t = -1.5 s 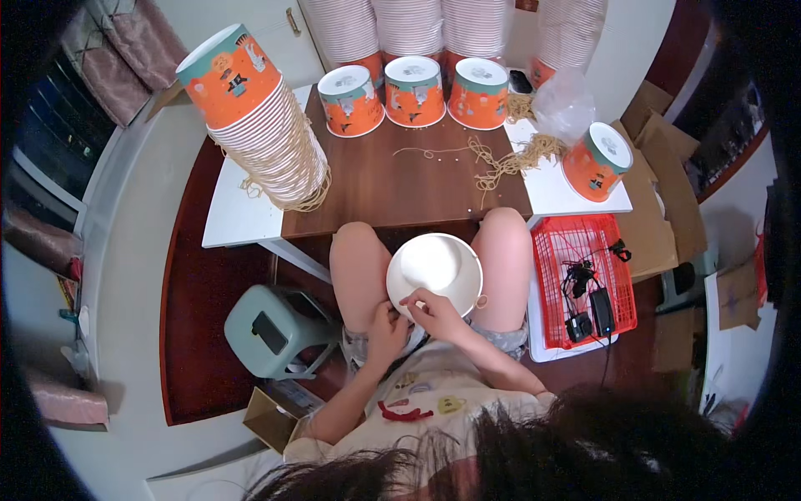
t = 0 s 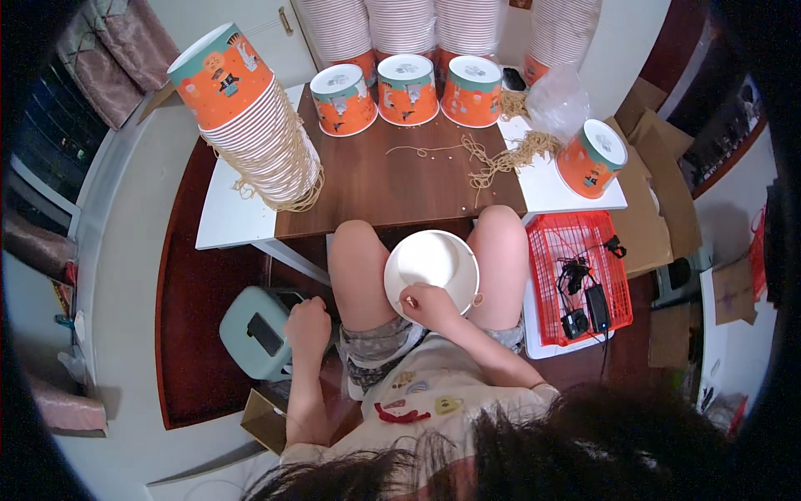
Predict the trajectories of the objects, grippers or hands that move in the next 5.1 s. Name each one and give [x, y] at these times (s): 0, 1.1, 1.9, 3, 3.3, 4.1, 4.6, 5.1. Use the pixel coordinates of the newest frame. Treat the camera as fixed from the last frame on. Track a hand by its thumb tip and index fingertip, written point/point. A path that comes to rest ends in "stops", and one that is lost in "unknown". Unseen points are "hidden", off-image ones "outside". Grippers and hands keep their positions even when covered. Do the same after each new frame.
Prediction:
tan twine strand: [411, 302] [408, 303] hidden [410, 292] [420, 295] [425, 280] stops
left hand: [321, 307]/[318, 312] [395, 310]/[396, 309] [402, 305]/[402, 299] [400, 299]/[403, 299] [401, 303]/[401, 304] [397, 297]/[389, 293] [398, 316]/[392, 312] [386, 310]/[385, 301]
right hand: [405, 302]/[404, 298] [403, 303]/[404, 299] [405, 309]/[402, 302] [412, 300]/[410, 294] [426, 300]/[427, 297] [400, 303]/[401, 297] stops

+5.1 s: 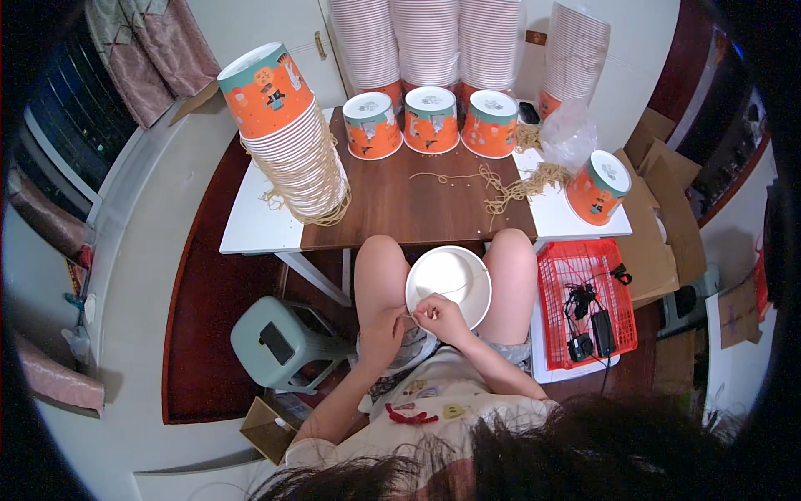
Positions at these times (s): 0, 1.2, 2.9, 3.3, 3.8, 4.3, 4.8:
tan twine strand: [439, 296] [440, 295] [421, 319] stops
left hand: [402, 321]/[401, 313] [410, 319]/[409, 313] [410, 316]/[415, 318] [417, 324]/[418, 319] [414, 318]/[411, 313] stops

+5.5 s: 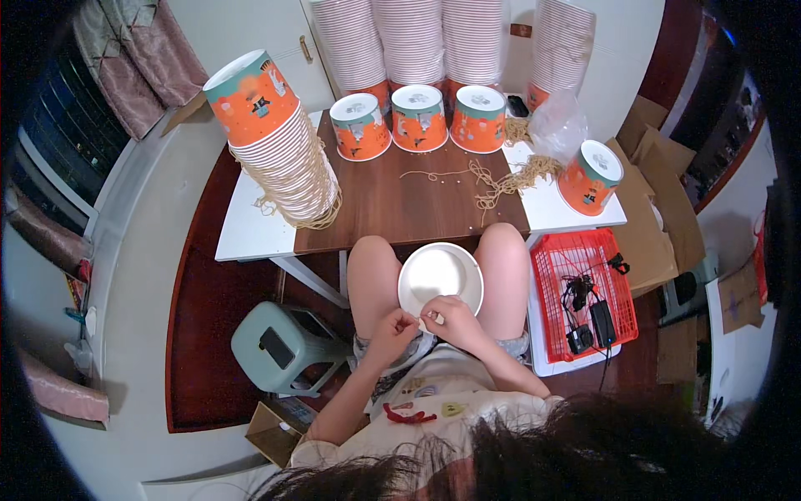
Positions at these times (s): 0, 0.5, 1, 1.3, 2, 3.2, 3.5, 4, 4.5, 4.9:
tan twine strand: [421, 321] [419, 319] [416, 320] [415, 319] [423, 314] [428, 306] [429, 306] [414, 332] [412, 342] [414, 367]
left hand: [417, 325]/[414, 323] [416, 322]/[413, 321] [409, 326]/[405, 322] [405, 325]/[400, 324] [420, 323]/[416, 310] [422, 310]/[421, 305] [412, 312]/[411, 308] [411, 341]/[410, 335] [411, 350]/[415, 351] [408, 343]/[409, 347]
right hand: [426, 320]/[428, 315] [426, 321]/[428, 316] [426, 322]/[425, 316] [427, 321]/[427, 316] [438, 316]/[436, 306] [437, 307]/[434, 300] [445, 306]/[444, 300] [425, 362]/[429, 344] [422, 368]/[428, 364] [423, 377]/[426, 370]

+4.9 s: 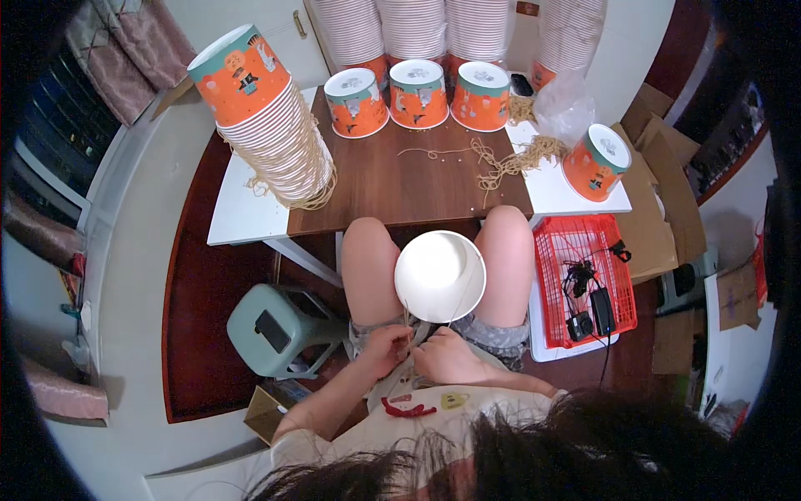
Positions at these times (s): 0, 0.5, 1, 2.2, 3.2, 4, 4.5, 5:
orange and teal paper bucket: [441, 277] [442, 278] [443, 280] [186, 37] [241, 66] [237, 72] stops
orange and teal paper bucket: [355, 103] [355, 103] [355, 103] [355, 103] [355, 103] [363, 98] [366, 102] [422, 201]
tan twine strand: [412, 354] [455, 345] [424, 356] [262, 138] [300, 137] hidden hidden hidden
left hand: [406, 329]/[407, 332] [408, 326]/[407, 331] [399, 325]/[396, 324] [163, 114]/[154, 123] [209, 52]/[199, 39] [348, 91]/[345, 82] [350, 105]/[340, 108] [352, 221]/[353, 226]
right hand: [421, 365]/[425, 358] [435, 391]/[433, 388] [448, 388]/[452, 379] [307, 149]/[297, 140] [289, 166]/[278, 152] [354, 243]/[347, 234] [391, 188]/[389, 186] [460, 160]/[451, 151]

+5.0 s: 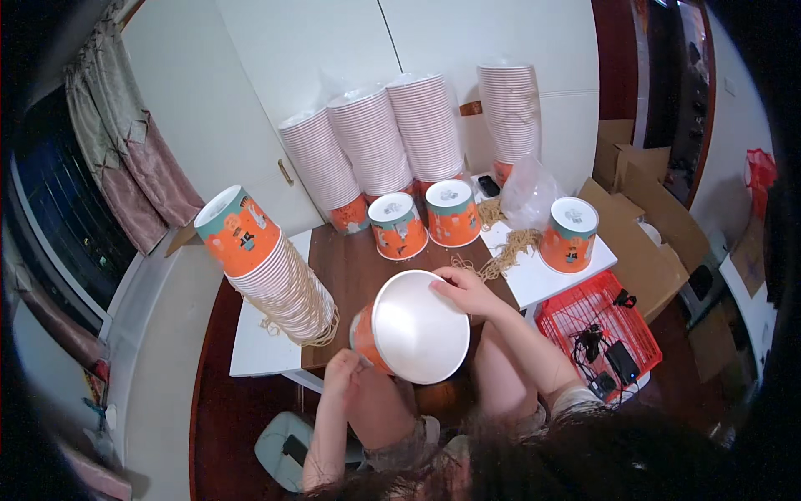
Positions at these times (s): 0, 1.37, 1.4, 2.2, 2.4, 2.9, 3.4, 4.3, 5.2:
orange and teal paper bucket: [411, 327] [421, 353] [421, 353] [426, 365] [423, 370] [425, 368] [444, 370] [443, 386] [434, 382]
left hand: [354, 353]/[355, 357] [344, 342]/[360, 328] [345, 343]/[359, 328] [380, 360]/[373, 341] [374, 356]/[376, 345] [375, 358]/[373, 344] [394, 366]/[394, 361] [412, 366]/[411, 362] [419, 389]/[418, 384]
right hand: [432, 286]/[425, 279] [439, 294]/[434, 290] [439, 294]/[433, 289] [420, 307]/[417, 303] [412, 313]/[411, 313] [411, 320]/[413, 311] [420, 337]/[426, 332] [429, 365]/[424, 361] [433, 383]/[434, 381]

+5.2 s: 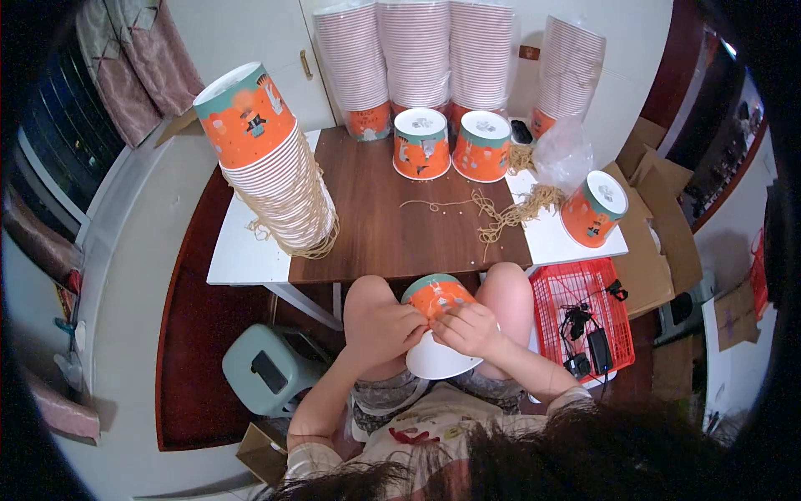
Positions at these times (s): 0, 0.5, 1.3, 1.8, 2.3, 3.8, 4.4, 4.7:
orange and teal paper bucket: [441, 326] [442, 327] [445, 323] [444, 322] [448, 331] [441, 311] stops
tan twine strand: [436, 205] [436, 205] [436, 205] [436, 205] [436, 202] [454, 278] stops
left hand: [422, 329]/[421, 324] [402, 314]/[401, 309] [423, 356]/[420, 346] [423, 360]/[420, 352] [401, 328]/[393, 331] [395, 328]/[388, 326] stops
right hand: [439, 326]/[441, 325] [445, 328]/[439, 323] [449, 368]/[464, 372] [469, 354]/[466, 378] [426, 229]/[422, 223] [407, 306]/[406, 304] stops

